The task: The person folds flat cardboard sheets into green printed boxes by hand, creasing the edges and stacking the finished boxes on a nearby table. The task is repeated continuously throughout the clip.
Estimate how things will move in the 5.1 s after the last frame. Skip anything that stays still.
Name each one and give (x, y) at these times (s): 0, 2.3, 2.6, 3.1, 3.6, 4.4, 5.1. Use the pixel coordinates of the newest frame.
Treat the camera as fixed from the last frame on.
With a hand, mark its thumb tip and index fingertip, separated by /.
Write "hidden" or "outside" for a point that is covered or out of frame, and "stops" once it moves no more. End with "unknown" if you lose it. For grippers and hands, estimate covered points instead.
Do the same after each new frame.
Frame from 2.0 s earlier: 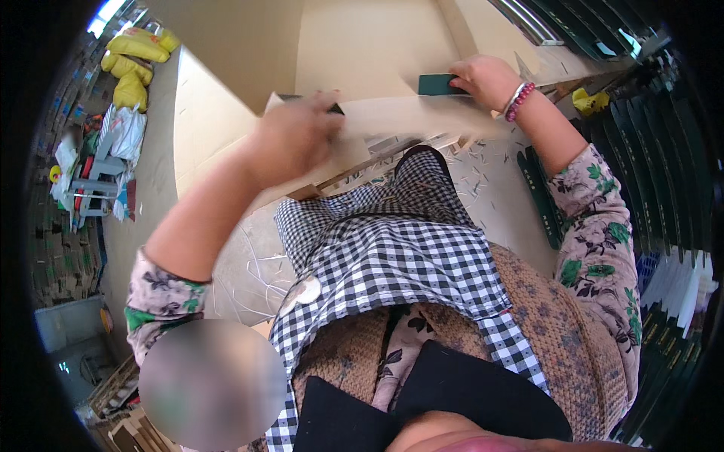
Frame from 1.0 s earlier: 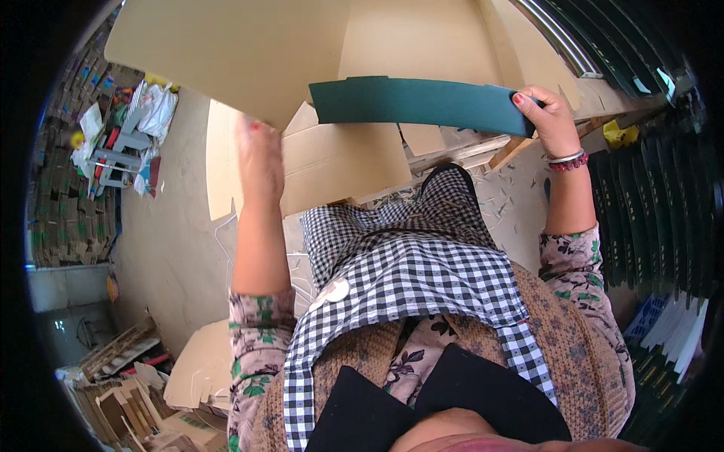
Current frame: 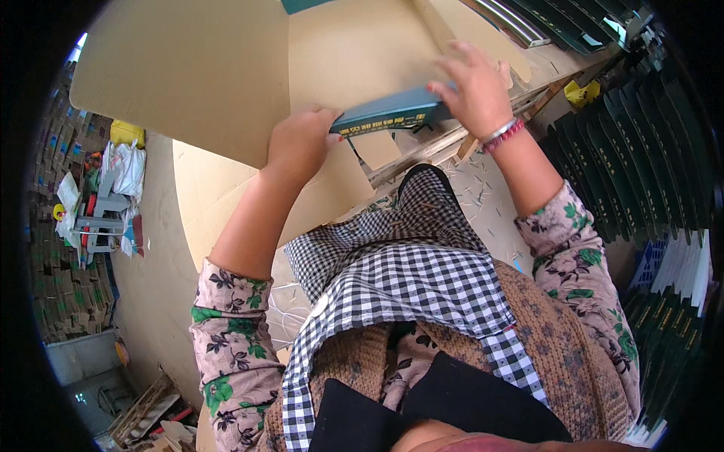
green printed cardboard box: (345, 62) (524, 219) (532, 210) (530, 215) (528, 214) (459, 229) (459, 229)
green printed cardboard box: (226, 186) (226, 186) (226, 186) (226, 186) (226, 186) (308, 120) (270, 105)
left hand: (336, 136)/(336, 115) (432, 203)/(449, 180) (382, 215)/(404, 186) (326, 233)/(343, 197) (293, 270)/(297, 238) (179, 256)/(175, 253) (219, 178)/(204, 167)
right hand: (435, 82)/(438, 65) (520, 307)/(523, 298) (533, 321)/(541, 317) (485, 237)/(486, 231) (496, 242)/(494, 241) (557, 55)/(555, 49) (432, 19)/(418, 15)

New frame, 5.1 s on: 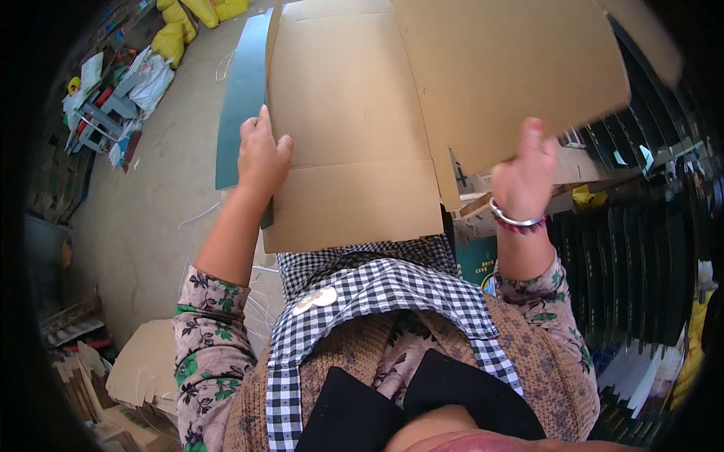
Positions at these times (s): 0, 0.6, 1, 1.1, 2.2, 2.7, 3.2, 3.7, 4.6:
green printed cardboard box: (379, 102) (366, 93) (375, 103) (371, 101) (370, 96) (357, 76) (329, 142) (380, 104) (399, 92)
left hand: (278, 132)/(266, 115) (286, 145)/(279, 132) (291, 200)/(313, 153) (293, 202)/(312, 154) (323, 166)/(325, 152) (474, 254)/(501, 250) (258, 157)/(276, 141) (308, 125)/(313, 118) (347, 118)/(335, 120)
right hand: (529, 116)/(516, 104) (482, 114)/(462, 106) (483, 123)/(468, 115) (479, 124)/(465, 118) (420, 154)/(417, 145) (452, 77)/(454, 55) (465, 109)/(444, 97) (492, 152)/(480, 142) (468, 124)/(449, 127)

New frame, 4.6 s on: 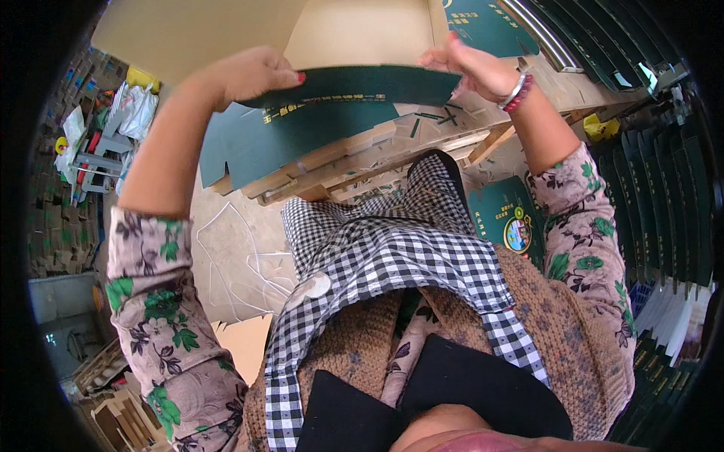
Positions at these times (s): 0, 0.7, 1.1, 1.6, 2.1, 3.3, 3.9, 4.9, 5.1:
green printed cardboard box: (351, 40) (342, 51) (340, 81) (399, 81) (529, 146) (523, 212) stops
stack of flat green printed cardboard sheets: (300, 130) (300, 130) (300, 130) (300, 130) (300, 130) (300, 130) (318, 18) (325, 26) (322, 30)
left hand: (300, 83)/(291, 90) (305, 137)/(308, 122) (225, 105)/(234, 89) (237, 64)/(227, 35) (550, 111)/(584, 74) (388, 189)/(406, 171) (183, 171)/(171, 165) (166, 187)/(173, 177) (172, 186)/(175, 173)
right hand: (436, 50)/(420, 63) (416, 128)/(409, 118) (333, 198)/(313, 153) (511, 145)/(513, 120) (589, 255)/(589, 240) (472, 291)/(472, 293) (541, 21)/(548, 26) (543, 16)/(547, 29) (553, 14)/(553, 23)

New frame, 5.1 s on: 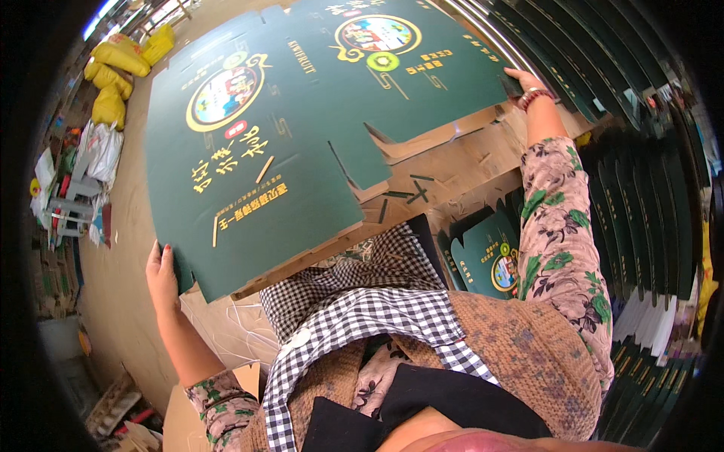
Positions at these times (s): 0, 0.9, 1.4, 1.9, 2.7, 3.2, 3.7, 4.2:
stack of flat green printed cardboard sheets: (305, 113) (276, 153) (260, 136) (228, 171) (278, 48) (235, 83) (295, 145) (283, 107)
left hand: (166, 247)/(166, 234) (149, 276)/(148, 254) (152, 238)/(132, 214) (102, 222)/(105, 198) unknown
right hand: (502, 66)/(501, 74) (540, 157)/(535, 146) (530, 142)/(527, 124) (559, 105)/(547, 96) (618, 46)/(610, 42) (568, 42)/(557, 41) (501, 77)/(512, 90) (484, 39)/(495, 37)

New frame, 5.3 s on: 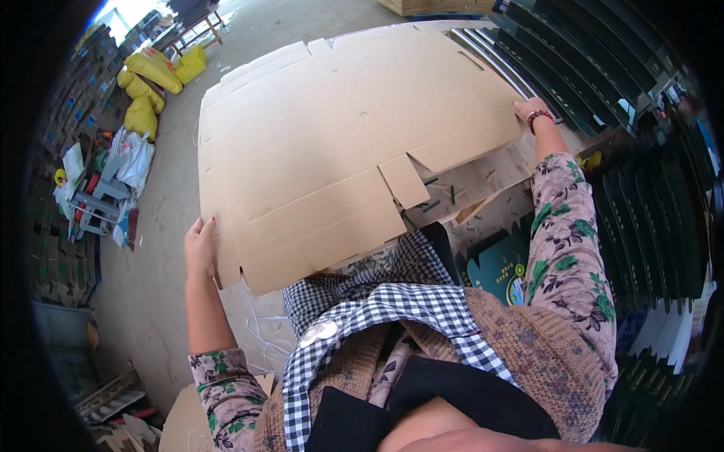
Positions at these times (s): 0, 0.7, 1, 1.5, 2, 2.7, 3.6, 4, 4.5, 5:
green printed cardboard box with handle slot: (345, 141) (343, 150) (341, 158) (340, 166) (333, 181) (340, 175) (340, 153) (336, 151) (341, 170) (335, 152)
left hand: (210, 217)/(215, 214) (254, 199)/(248, 195) (263, 202)/(258, 173) (294, 223)/(293, 198) (294, 263)/(311, 237) (296, 236)/(302, 220) (282, 198)/(286, 220) (290, 197)/(277, 175) (315, 228)/(313, 225) (330, 234)/(333, 223)
right hand: (515, 101)/(527, 105) (450, 133)/(420, 134) (428, 144)/(427, 145) (442, 143)/(423, 146) (430, 158)/(424, 164) (423, 158)/(421, 163) (446, 151)/(433, 157) (415, 150)/(416, 154) (404, 205)/(401, 189) (414, 188)/(407, 182)

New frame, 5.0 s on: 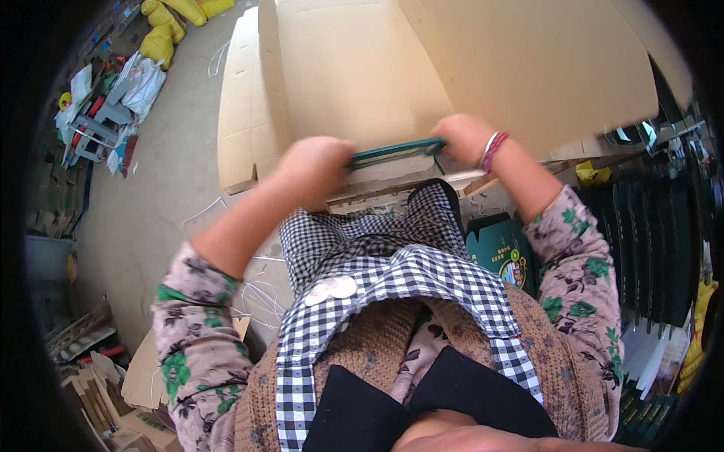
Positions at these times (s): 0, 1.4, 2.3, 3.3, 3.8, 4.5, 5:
green printed cardboard box with handle slot: (373, 79) (384, 90) (397, 82) (379, 97) (420, 116) (518, 237) (496, 266)
left hand: (349, 171)/(356, 160) (325, 94)/(331, 79) (354, 99)/(329, 105) (258, 103)/(261, 90) (278, 78)/(278, 41) (488, 251)/(519, 235) (446, 260)/(464, 254)
right hand: (452, 142)/(445, 133) (470, 117)/(474, 112) (491, 96)/(465, 104) (363, 228)/(348, 178) (519, 194)/(531, 158) (542, 328)/(541, 320) (462, 374)/(461, 373)

